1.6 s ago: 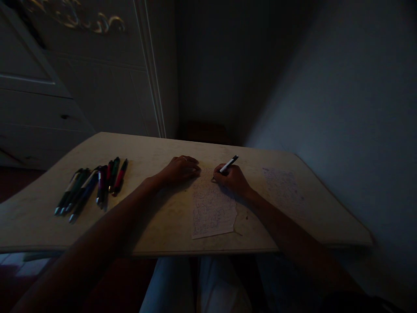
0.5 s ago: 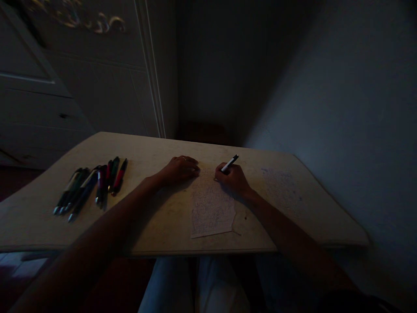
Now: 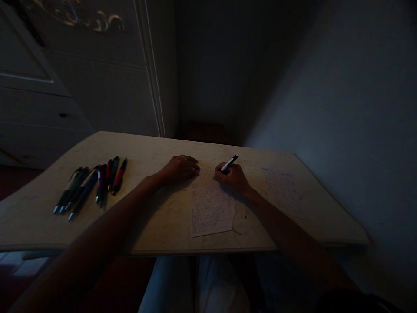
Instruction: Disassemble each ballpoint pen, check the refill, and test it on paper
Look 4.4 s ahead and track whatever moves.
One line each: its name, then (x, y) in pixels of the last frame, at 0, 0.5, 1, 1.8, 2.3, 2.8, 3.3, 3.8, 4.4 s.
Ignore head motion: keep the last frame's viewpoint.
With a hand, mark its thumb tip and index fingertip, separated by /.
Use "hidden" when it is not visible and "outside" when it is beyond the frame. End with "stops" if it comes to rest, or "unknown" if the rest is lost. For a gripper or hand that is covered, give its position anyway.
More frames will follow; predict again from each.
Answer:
white and black ballpoint pen: (228, 165) (228, 164) (227, 165) (227, 165) (234, 160) (232, 161) (237, 166) (235, 173) (242, 167)
right hand: (215, 174)/(216, 176) (216, 173)/(216, 176) (216, 173)/(216, 175) (214, 176)/(215, 178) (220, 169)/(220, 171) (220, 168)/(221, 171) (223, 169)/(223, 169) (222, 177)/(221, 177) (228, 172)/(228, 174)

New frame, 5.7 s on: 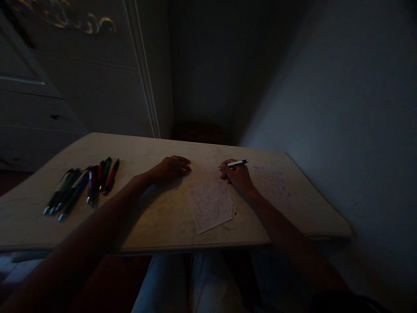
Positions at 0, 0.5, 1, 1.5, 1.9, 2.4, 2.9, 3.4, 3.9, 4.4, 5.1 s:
white and black ballpoint pen: (234, 164) (238, 162) (227, 168) (228, 173) (226, 171) (222, 176) (220, 180) stops
scribbled sheet of paper: (211, 200) (218, 199) (217, 199) (208, 190) (200, 182) (194, 181) stops
left hand: (187, 173)/(191, 171) (189, 171)/(193, 170) (189, 171)/(193, 170) (184, 166)/(187, 167) (177, 157)/(179, 154) (193, 176)/(197, 169) stops
right hand: (221, 166)/(222, 167) (227, 162)/(227, 165) (214, 169)/(212, 172) (214, 171)/(209, 166) (211, 174)/(211, 176) (208, 181)/(207, 180) (206, 189)/(206, 188) (206, 190)/(204, 190) (206, 189)/(205, 188) (207, 192)/(205, 192) (208, 192)/(207, 192)

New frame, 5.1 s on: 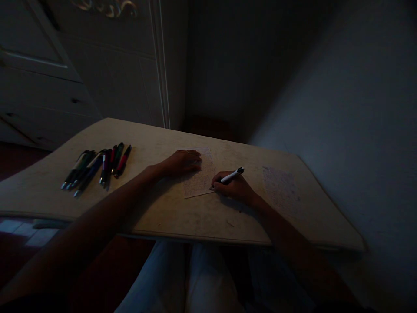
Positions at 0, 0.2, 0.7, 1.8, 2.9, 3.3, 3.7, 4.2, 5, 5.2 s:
white and black ballpoint pen: (228, 177) (229, 176) (236, 170) (232, 174) (233, 172) (233, 173) (242, 165) (239, 169) (231, 175) (230, 175)
right hand: (214, 186)/(213, 186) (215, 185)/(214, 185) (218, 177)/(218, 177) (217, 180)/(217, 182) (219, 179)/(220, 181) (221, 180)/(221, 182) (227, 166)/(227, 168) (225, 164)/(221, 159) (215, 178)/(216, 180) (215, 179)/(215, 180)

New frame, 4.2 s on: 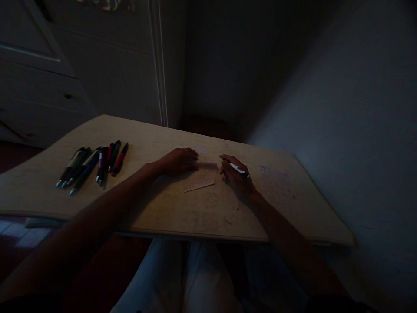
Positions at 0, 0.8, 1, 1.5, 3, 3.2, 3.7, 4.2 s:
white and black ballpoint pen: (237, 168) (229, 173) (228, 173) (231, 173) (239, 168) (240, 165) (241, 166) hidden
scribbled sheet of paper: (199, 170) (199, 170) (199, 170) (199, 170) (199, 170) (197, 173) (201, 171) (218, 168)
left hand: (197, 168)/(200, 162) (198, 169)/(200, 162) (198, 168)/(199, 162) (198, 169)/(199, 163) (198, 168)/(199, 163) (197, 166)/(199, 163) (199, 162)/(202, 160) (206, 169)/(210, 158)
right hand: (223, 162)/(219, 157) (213, 177)/(214, 179) (213, 178)/(213, 178) (215, 177)/(216, 179) (224, 163)/(224, 169) (225, 161)/(224, 167) (233, 156)/(229, 153) unknown

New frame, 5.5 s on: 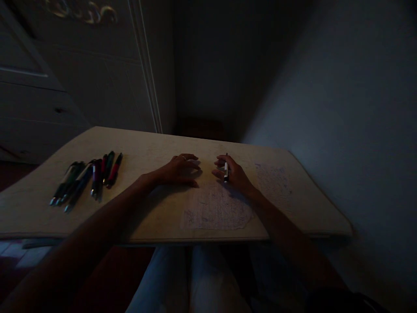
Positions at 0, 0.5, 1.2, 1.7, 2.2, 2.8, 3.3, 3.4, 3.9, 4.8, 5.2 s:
white and black ballpoint pen: (226, 170) (237, 162) (239, 162) (236, 164) (241, 158) (233, 161) (221, 162) (216, 161) (209, 158) (208, 161) (209, 162)
scribbled sheet of paper: (215, 207) (211, 194) (194, 200) (179, 208) (212, 200) (214, 204) (218, 208) stops
left hand: (196, 183)/(199, 170) (198, 178)/(204, 170) (197, 185)/(204, 177) (193, 176)/(197, 171) (199, 176)/(192, 173) (195, 174)/(195, 162) (194, 179)/(194, 160) (193, 179)/(194, 161) (193, 179)/(195, 163) (194, 181)/(195, 164) (195, 182)/(195, 165)
right hand: (212, 172)/(215, 160) (228, 156)/(228, 156) (228, 154)/(224, 159) (225, 159)/(221, 163) (231, 151)/(221, 159) (218, 165)/(221, 164) (208, 166)/(209, 164) (201, 166)/(203, 165) (195, 164)/(198, 165) (195, 168)/(196, 169) (195, 168)/(196, 169)

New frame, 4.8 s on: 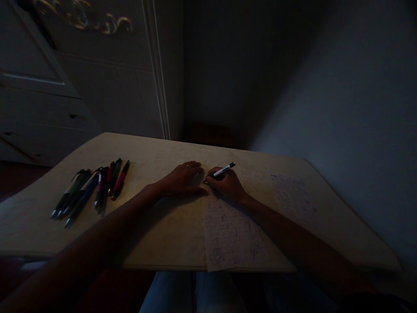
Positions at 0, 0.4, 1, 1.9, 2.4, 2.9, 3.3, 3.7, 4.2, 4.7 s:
white and black ballpoint pen: (221, 171) (221, 172) (224, 169) (223, 170) (230, 166) (223, 170) (223, 171) (229, 166) (235, 165) (232, 167)
left hand: (205, 193)/(205, 173) (205, 194)/(205, 174) (206, 194)/(205, 173) (206, 194)/(205, 174) (206, 194)/(205, 173) (206, 194)/(205, 173) (206, 194)/(205, 173) (204, 195)/(204, 172) (202, 192)/(203, 166) (201, 181)/(200, 164)
right hand: (206, 179)/(207, 180) (207, 179)/(208, 180) (210, 176)/(211, 177) (210, 178)/(210, 178) (214, 173)/(215, 174) (210, 177)/(211, 178) (210, 179)/(212, 180) (214, 168)/(217, 171) (221, 162)/(220, 166) (218, 165)/(218, 168)

